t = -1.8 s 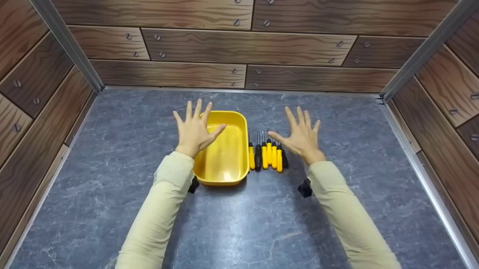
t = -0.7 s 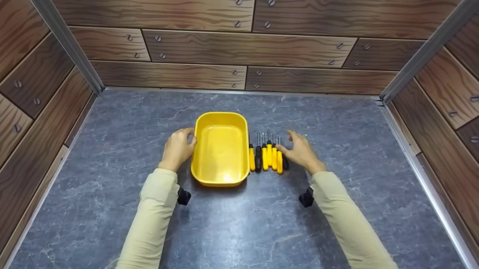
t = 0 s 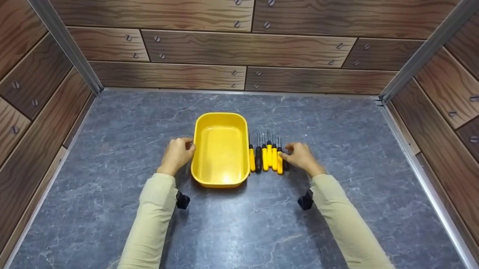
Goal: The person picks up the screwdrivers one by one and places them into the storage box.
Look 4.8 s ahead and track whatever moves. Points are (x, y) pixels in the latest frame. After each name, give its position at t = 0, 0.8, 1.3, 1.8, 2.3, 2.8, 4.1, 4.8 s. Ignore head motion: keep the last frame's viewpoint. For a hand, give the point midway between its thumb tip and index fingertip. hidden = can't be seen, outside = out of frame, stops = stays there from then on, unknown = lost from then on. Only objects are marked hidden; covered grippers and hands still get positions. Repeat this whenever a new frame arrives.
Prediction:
small black screwdriver: (286, 162) (286, 162) (284, 158) (285, 158) (286, 157) (286, 153) (272, 148) (264, 143)
right hand: (288, 154) (290, 164) (291, 165) (293, 165) (293, 164) (294, 161) (279, 154) (271, 150)

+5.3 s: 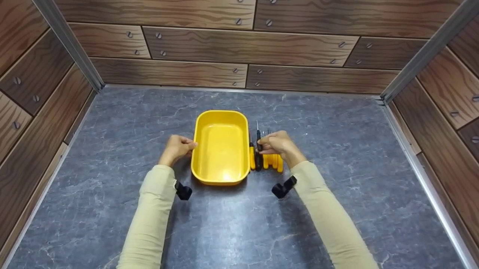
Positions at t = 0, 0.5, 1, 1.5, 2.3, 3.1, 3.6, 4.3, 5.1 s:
yellow plastic storage box: (221, 147) (221, 147) (221, 147) (221, 147) (221, 147) (221, 150) (221, 154) (221, 160) (221, 159)
small black screwdriver: (259, 138) (250, 137) (241, 139) (235, 140) (226, 145) (220, 148) (220, 145) (214, 150) (209, 153)
left hand: (204, 148) (205, 148) (204, 148) (204, 148) (205, 149) (205, 150) (205, 154) (204, 162) (205, 161)
right hand: (265, 146) (257, 144) (249, 146) (242, 146) (233, 152) (227, 155) (227, 152) (223, 156) (218, 158)

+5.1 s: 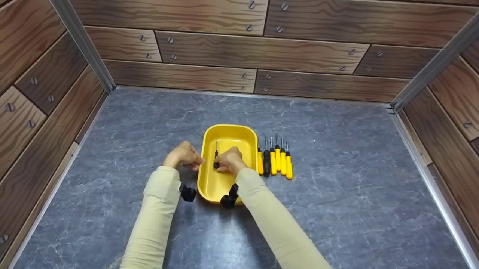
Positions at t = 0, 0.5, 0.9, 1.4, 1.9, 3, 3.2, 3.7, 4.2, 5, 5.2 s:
right hand: (225, 162) (224, 162) (224, 163) (224, 161) (223, 159) (238, 152) (240, 151) (248, 150) (255, 150) (266, 152) (268, 152)

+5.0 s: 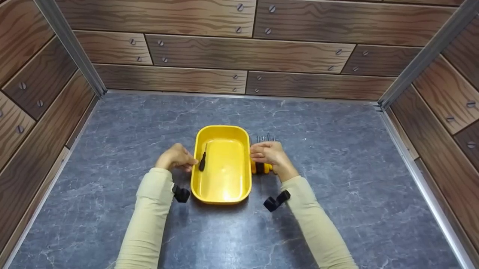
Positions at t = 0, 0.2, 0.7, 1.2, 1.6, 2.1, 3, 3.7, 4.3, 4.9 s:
right hand: (258, 151) (260, 151) (267, 153) (275, 155) (281, 157) (286, 159) (288, 165) stops

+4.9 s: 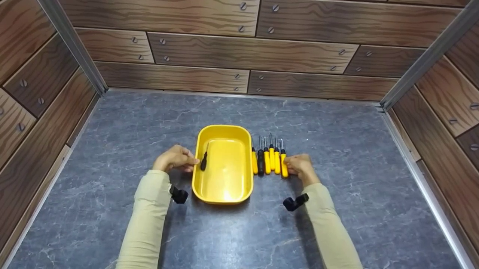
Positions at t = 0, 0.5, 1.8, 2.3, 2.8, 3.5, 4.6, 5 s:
yellow-handled screwdriver: (284, 161) (282, 160) (272, 156) (270, 154) (267, 153) (263, 152) (251, 149) (248, 149)
right hand: (289, 164) (288, 163) (279, 159) (277, 157) (275, 156) (270, 156) (259, 153) (256, 154)

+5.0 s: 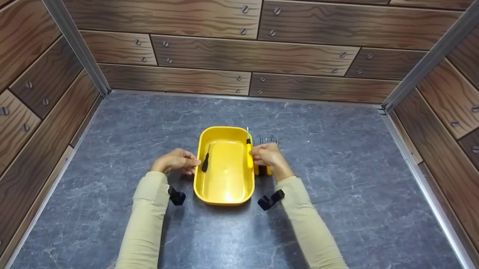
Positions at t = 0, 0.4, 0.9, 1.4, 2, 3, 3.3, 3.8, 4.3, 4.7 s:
yellow-handled screwdriver: (249, 150) (245, 151) (239, 151) (234, 150) (227, 154) (221, 160) (218, 160) (213, 162) stops
right hand: (257, 155) (253, 155) (248, 156) (242, 156) (236, 158) (230, 164) (226, 164) stops

